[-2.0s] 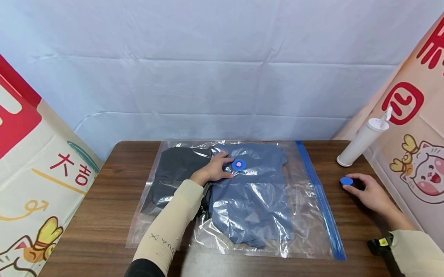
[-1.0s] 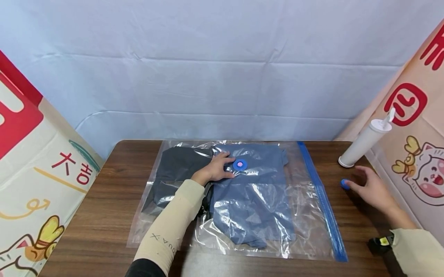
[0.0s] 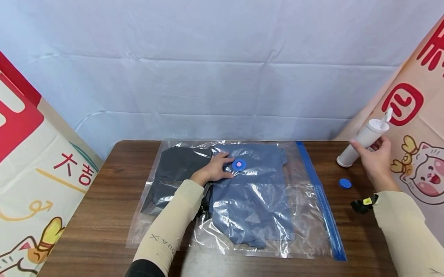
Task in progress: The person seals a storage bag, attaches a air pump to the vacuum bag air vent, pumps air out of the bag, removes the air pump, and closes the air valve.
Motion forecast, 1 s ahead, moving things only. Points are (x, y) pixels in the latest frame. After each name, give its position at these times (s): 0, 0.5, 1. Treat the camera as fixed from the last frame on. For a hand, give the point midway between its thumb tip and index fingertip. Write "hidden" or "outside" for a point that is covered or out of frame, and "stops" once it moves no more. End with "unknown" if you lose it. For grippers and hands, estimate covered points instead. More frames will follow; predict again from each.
right hand: (368, 136) (360, 134) (352, 131)

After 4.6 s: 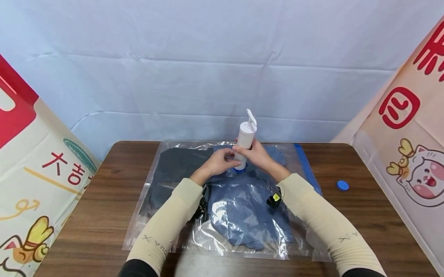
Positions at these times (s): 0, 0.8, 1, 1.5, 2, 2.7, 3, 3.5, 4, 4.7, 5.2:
left hand: (245, 159) (247, 150) (248, 149) (247, 147) (247, 147) (247, 147) stops
right hand: (241, 143) (246, 132) (247, 131) (249, 130) (251, 128) (251, 130) (251, 129) (248, 131) stops

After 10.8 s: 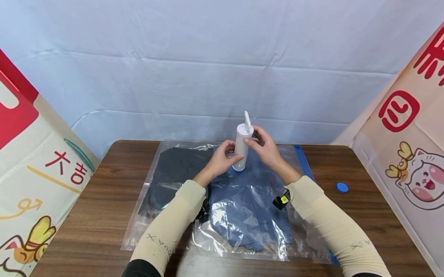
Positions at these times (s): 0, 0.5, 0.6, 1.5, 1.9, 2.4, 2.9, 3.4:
right hand: (251, 133) (250, 134) (251, 134) (249, 134) (249, 136) (250, 135) (252, 118) (245, 124)

